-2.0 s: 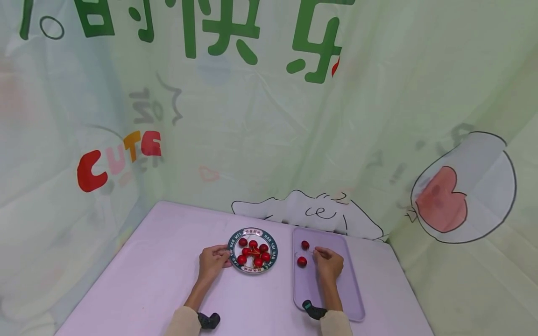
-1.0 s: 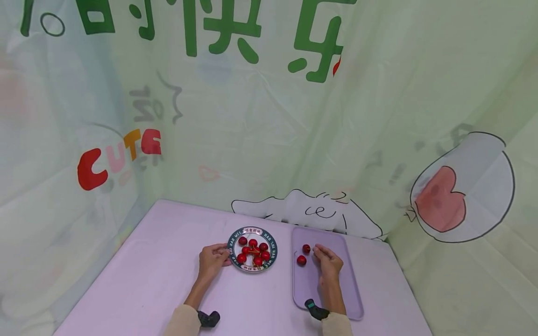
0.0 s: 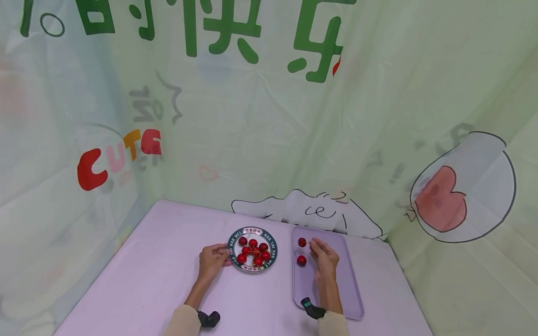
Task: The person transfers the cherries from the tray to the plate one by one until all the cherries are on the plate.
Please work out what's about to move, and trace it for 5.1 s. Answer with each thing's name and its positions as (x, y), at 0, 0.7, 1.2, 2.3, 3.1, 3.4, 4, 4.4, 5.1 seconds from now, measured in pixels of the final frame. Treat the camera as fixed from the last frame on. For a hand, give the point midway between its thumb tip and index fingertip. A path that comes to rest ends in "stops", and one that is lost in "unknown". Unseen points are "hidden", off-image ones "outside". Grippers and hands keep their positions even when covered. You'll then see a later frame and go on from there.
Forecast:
dark red cherry: (302, 243) (296, 240) (291, 240) (279, 239) (271, 243) (268, 244) (259, 243) (253, 245) (242, 248)
right hand: (324, 238) (318, 235) (314, 235) (302, 235) (293, 237) (290, 237) (281, 236) (273, 235) (261, 237)

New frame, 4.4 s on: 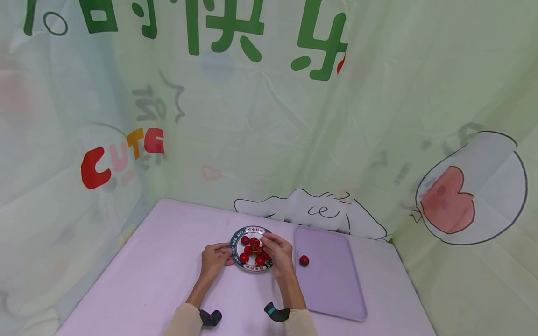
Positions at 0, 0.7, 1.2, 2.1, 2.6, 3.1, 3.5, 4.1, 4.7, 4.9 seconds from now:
dark red cherry: (256, 245) (244, 247) (242, 247) stops
right hand: (276, 235) (264, 237) (261, 237) (255, 242) (256, 245) (261, 246) (276, 242) (296, 238) (311, 239) (311, 241)

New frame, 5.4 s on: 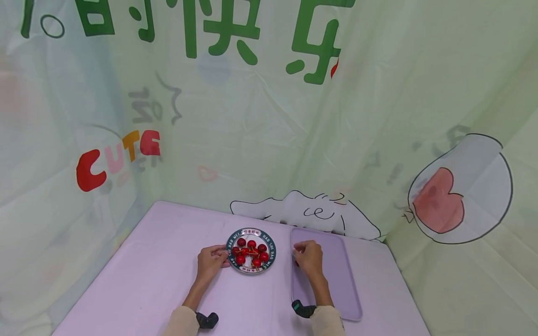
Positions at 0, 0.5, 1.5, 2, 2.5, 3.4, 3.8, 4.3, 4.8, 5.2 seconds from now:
red cherry: (297, 262) hidden hidden (300, 260) (298, 256) (292, 255) (290, 255) (287, 255) (285, 254) (282, 253)

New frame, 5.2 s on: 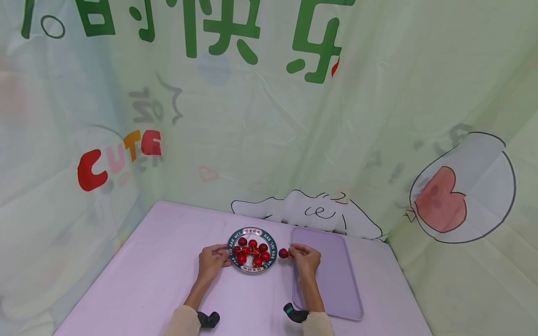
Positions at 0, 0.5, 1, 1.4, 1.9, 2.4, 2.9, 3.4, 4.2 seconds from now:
red cherry: (283, 253) (281, 251) (278, 249) (278, 247) (277, 246) (274, 244) (271, 240) (268, 239) (265, 239)
right hand: (303, 245) (301, 243) (298, 241) (297, 241) (297, 240) (295, 238) (292, 234) (288, 233) (286, 234)

